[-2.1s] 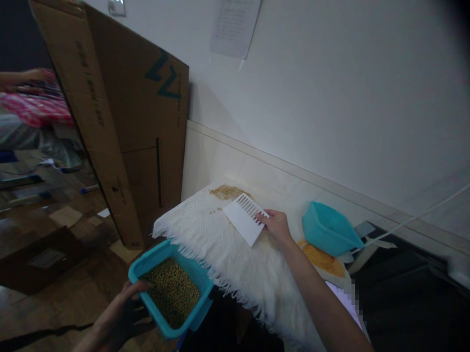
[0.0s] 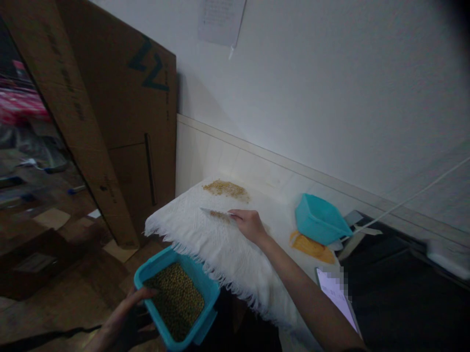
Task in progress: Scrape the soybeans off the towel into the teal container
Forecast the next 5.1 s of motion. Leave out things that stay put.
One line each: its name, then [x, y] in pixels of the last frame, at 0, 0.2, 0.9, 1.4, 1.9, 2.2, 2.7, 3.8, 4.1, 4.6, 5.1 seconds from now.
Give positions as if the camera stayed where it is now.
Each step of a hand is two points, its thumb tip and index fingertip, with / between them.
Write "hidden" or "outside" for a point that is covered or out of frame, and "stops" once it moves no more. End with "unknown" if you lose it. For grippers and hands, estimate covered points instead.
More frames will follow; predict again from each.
teal container of soybeans: [177, 297] [179, 297] [182, 299] [184, 300] [185, 299] [185, 298] hidden [186, 299] [187, 299] stops
white slotted plastic scraper: [218, 212] [219, 213] [221, 223] [228, 225] [227, 226] [227, 229] [236, 233] [238, 242] [240, 243] [240, 242] [242, 251]
small batch of loose soybeans: [219, 215] [219, 217] [219, 223] [218, 223] [218, 226] [216, 226] [215, 229] stops
right hand: [232, 217]/[224, 214] [235, 215]/[227, 213] [236, 226]/[227, 224] [244, 229]/[235, 227] [246, 231]/[238, 229] [247, 235]/[238, 233] [255, 238]/[245, 237] [261, 248]/[251, 247] [263, 250]/[253, 249] [264, 251]/[254, 250] [264, 261]/[253, 258]

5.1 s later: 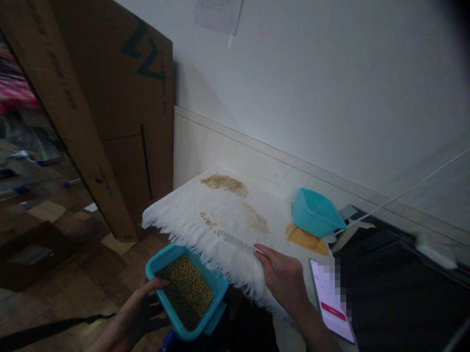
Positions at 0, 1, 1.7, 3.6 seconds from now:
teal container of soybeans: [187, 290] [186, 285] [186, 284] [181, 276]
white slotted plastic scraper: [238, 242] [225, 245] [232, 227] [214, 233]
left hand: [168, 278]/[166, 277] [169, 276]/[166, 276] [169, 275]/[167, 271] [163, 270]/[156, 273]
right hand: [260, 251]/[249, 248] [245, 259]/[236, 253] [250, 239]/[243, 235] [233, 244]/[222, 240]

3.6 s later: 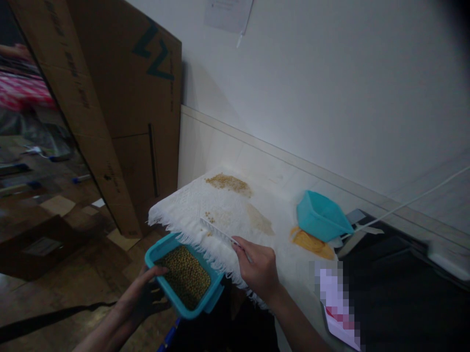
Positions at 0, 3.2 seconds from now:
white slotted plastic scraper: [219, 233] [220, 218]
right hand: [238, 244]/[227, 240] [235, 229]/[227, 225]

